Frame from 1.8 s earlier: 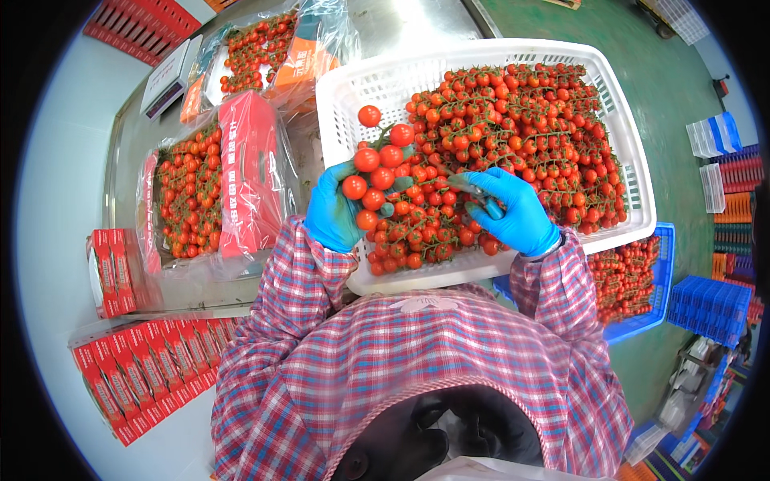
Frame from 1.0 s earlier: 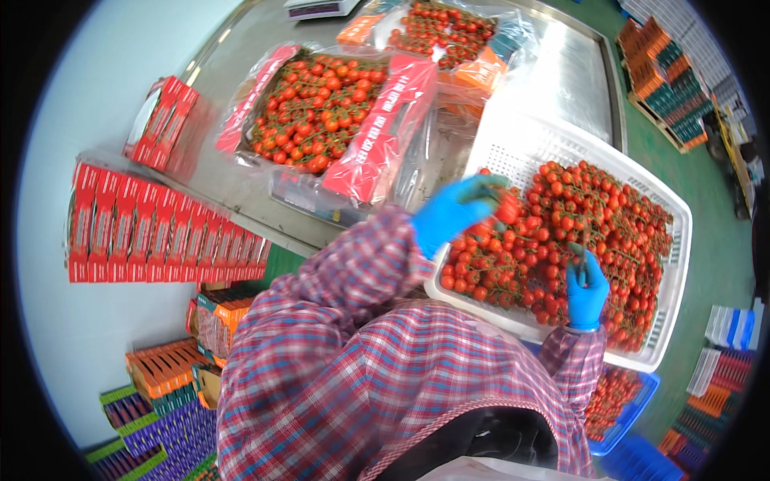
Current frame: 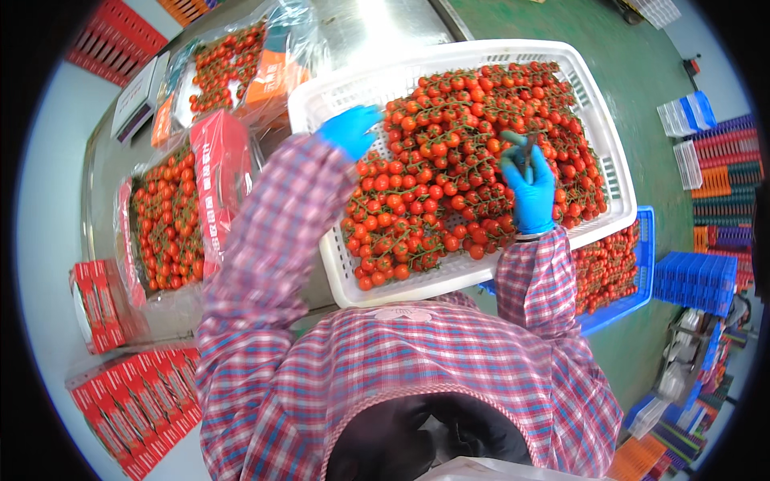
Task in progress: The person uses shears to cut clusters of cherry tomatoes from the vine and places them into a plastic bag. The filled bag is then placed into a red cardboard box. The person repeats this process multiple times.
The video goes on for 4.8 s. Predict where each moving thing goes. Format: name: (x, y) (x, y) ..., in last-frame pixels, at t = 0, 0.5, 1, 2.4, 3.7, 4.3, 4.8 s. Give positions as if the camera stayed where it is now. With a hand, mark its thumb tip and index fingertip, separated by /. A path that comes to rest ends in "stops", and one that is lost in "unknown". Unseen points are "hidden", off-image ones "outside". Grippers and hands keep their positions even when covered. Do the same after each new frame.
blue-handled shears: (526, 154) (504, 163) (445, 210) (531, 142) (468, 178) (475, 167) (473, 166)
cherry tomato cluster: hidden hidden hidden (364, 177) (395, 179) (156, 274) (157, 254)
left hand: (367, 135)/(374, 111) (371, 146)/(377, 143) (386, 227)/(369, 157) (338, 155)/(339, 125) (390, 203)/(381, 154) (156, 274)/(141, 276) (165, 259)/(147, 251)
right hand: (503, 162)/(510, 137) (486, 176)/(495, 149) (459, 220)/(442, 200) (507, 151)/(510, 126) (473, 197)/(459, 178) (474, 189)/(460, 167) (476, 190)/(460, 168)

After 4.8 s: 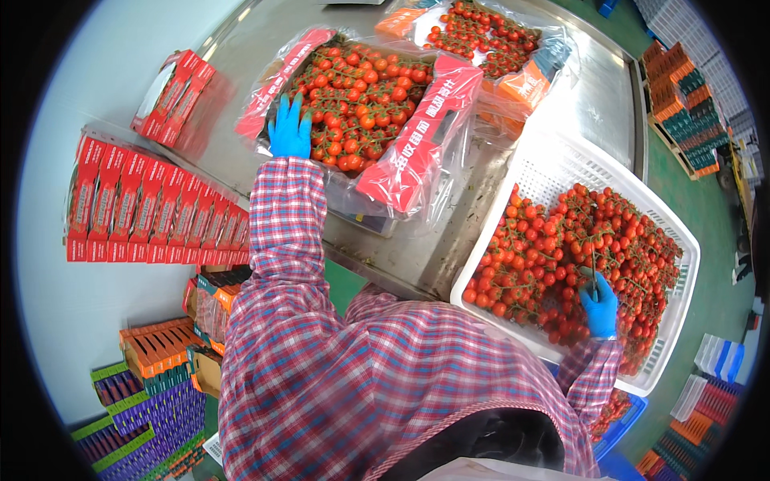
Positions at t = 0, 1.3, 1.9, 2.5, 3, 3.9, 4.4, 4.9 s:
blue-handled shears: (594, 277) (650, 290) (588, 268) (603, 280) (594, 272) (600, 275) (622, 278) (577, 263)
cherry tomato cluster: hidden (574, 205) (588, 237) (532, 237) (373, 93) hidden hidden hidden
left hand: (304, 122)/(293, 100) (561, 198)/(566, 196) (579, 240)/(578, 226) (534, 212)/(558, 222) (374, 108)/(372, 72) (405, 97)/(408, 88) (564, 204)/(566, 200) (562, 208)/(561, 182)
right hand: (582, 294)/(585, 271) (630, 291)/(642, 277) (586, 284)/(594, 267) (589, 287)/(600, 265) (576, 283)/(582, 261) (590, 276)/(604, 258) (606, 277)/(620, 264) (573, 279)/(581, 261)

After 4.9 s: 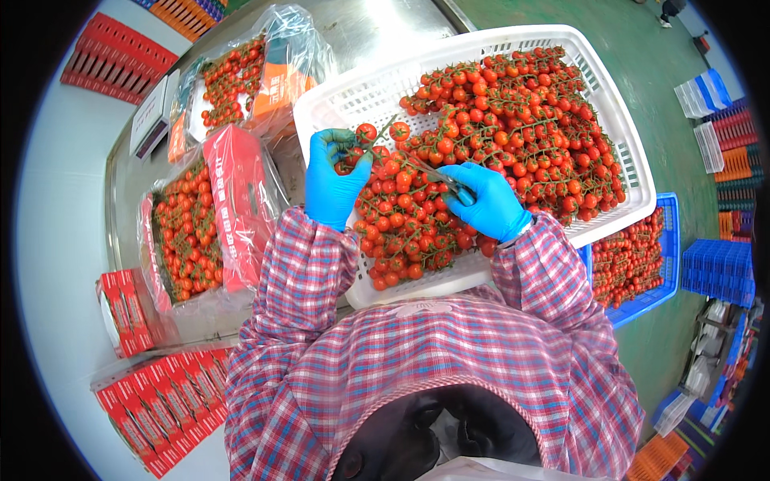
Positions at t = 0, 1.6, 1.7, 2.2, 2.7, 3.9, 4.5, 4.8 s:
blue-handled shears: (442, 179) (344, 176) (344, 176) (344, 176) (344, 176) hidden (400, 138) (322, 250)
cherry tomato cluster: (374, 144) (301, 252) (270, 252) (193, 223) (220, 208) hidden hidden hidden
cherry tomato cluster: hidden hidden hidden hidden hidden (395, 194) (284, 232) (290, 222)
left hand: (371, 157)/(348, 138) (218, 279)/(196, 252) (219, 265)/(199, 243) (221, 221)/(226, 204) (222, 223)/(225, 204) (376, 200)/(400, 169) (276, 259)/(276, 214) (291, 254)/(277, 207)
right hand: (450, 197)/(442, 174) (290, 258)/(286, 218) (265, 264)/(261, 222) (200, 226)/(180, 210) (234, 220)/(226, 212) (433, 176)/(403, 157) (451, 143)/(434, 109) (409, 276)/(389, 222)

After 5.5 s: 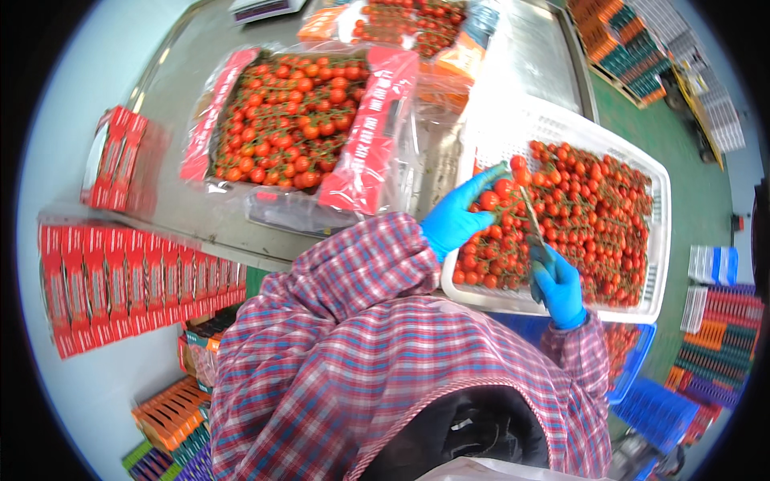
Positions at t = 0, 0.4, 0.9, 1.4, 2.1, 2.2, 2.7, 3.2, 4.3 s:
blue-handled shears: (538, 237) (549, 217) (549, 207) (574, 205) (620, 227) (622, 229) (621, 228) (617, 227) (606, 220)
cherry tomato cluster: (502, 192) (304, 91) (359, 84) hidden hidden hidden hidden hidden hidden
cherry tomato cluster: hidden hidden hidden hidden (545, 175) (539, 170) (549, 158) (539, 158) (545, 173)
left hand: (496, 218)/(506, 169) (313, 97)/(298, 71) (361, 79)/(359, 69) (349, 101)/(358, 74) (540, 188)/(552, 163) (537, 175)/(544, 163) (536, 126)/(556, 134) (520, 184)/(557, 147) (547, 125)/(563, 156)
right hand: (535, 268)/(533, 245) (539, 240)/(553, 214) (539, 234)/(553, 209) (554, 231)/(570, 208) (591, 236)/(605, 221) (593, 238)/(607, 222) (589, 240)/(604, 220) (588, 238)/(604, 219) (579, 238)/(597, 215)

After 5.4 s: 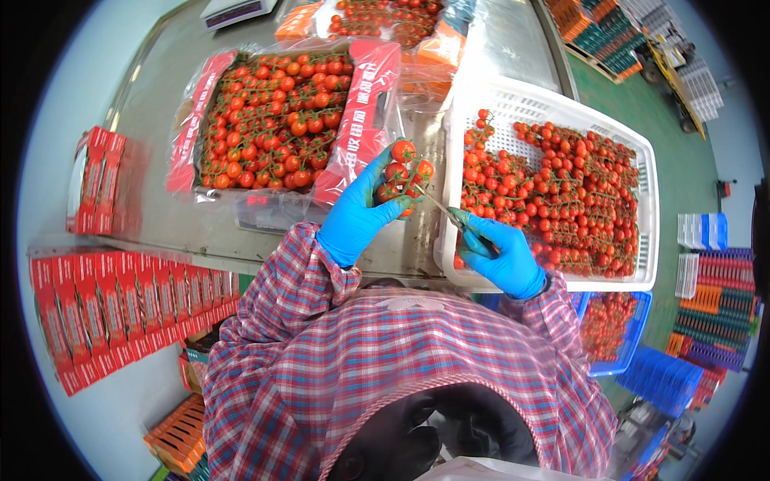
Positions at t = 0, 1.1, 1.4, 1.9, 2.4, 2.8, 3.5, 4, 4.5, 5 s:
blue-handled shears: (457, 221) (504, 154) (504, 154) (504, 154) (504, 154) (504, 154) (504, 154) (501, 176) (538, 165) (518, 215)
cherry tomato cluster: (403, 176) (410, 132) (374, 142) (315, 87) (290, 79) hidden hidden hidden hidden hidden
cherry tomato cluster: hidden hidden hidden hidden hidden hidden (555, 134) (486, 165) (467, 163) (483, 178)
left hand: (408, 202)/(398, 146) (296, 123)/(297, 106) (334, 110)/(332, 87) (272, 91)/(279, 79) (264, 85)/(268, 79) (269, 73)/(284, 53) (312, 81)/(328, 51) (478, 177)/(483, 147) (454, 164)/(467, 139) (481, 189)/(483, 145)
right hand: (465, 256)/(456, 210) (399, 118)/(390, 94) (359, 130)/(354, 103) (325, 98)/(304, 83) (304, 91)/(294, 81) (281, 99)/(286, 85) (569, 132)/(566, 127) (501, 177)/(511, 135) (532, 204)/(538, 165) (517, 246)/(522, 213)

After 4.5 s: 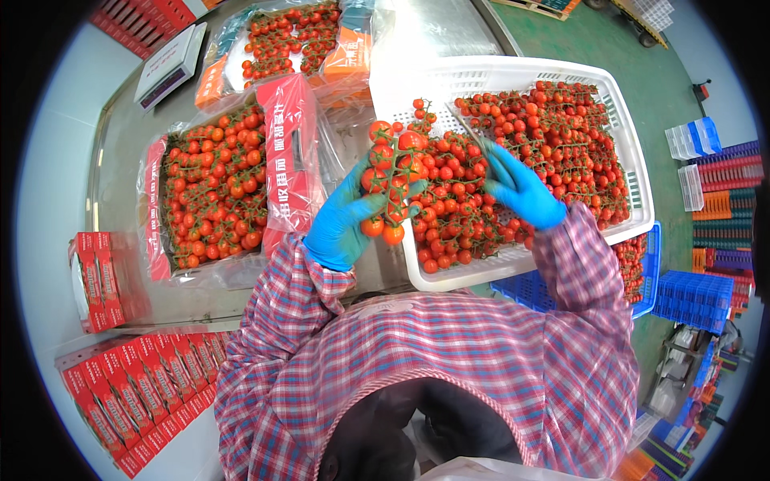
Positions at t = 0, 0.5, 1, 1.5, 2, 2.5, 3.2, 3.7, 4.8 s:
blue-handled shears: (481, 144) (476, 202) (488, 179) stops
cherry tomato cluster: (391, 178) (419, 182) (375, 195) (171, 181) (165, 172) hidden hidden hidden hidden
cherry tomato cluster: hidden hidden hidden hidden hidden (489, 114) (497, 133) (304, 197) (257, 228)
left hand: (372, 189)/(388, 149) (418, 197)/(411, 146) (317, 182)/(312, 147) (165, 180)/(162, 175) (163, 185)/(152, 169) (174, 187)/(172, 155) (353, 195)/(369, 174) (169, 224)/(145, 210) (143, 290)/(139, 275)
right hand: (486, 188)/(484, 142) (483, 236)/(480, 199) (367, 210)/(360, 157) (158, 183)/(171, 156) (178, 212)/(173, 202) (506, 104)/(501, 100) (530, 137)/(504, 101) (261, 205)/(238, 212) (474, 107)/(466, 104)

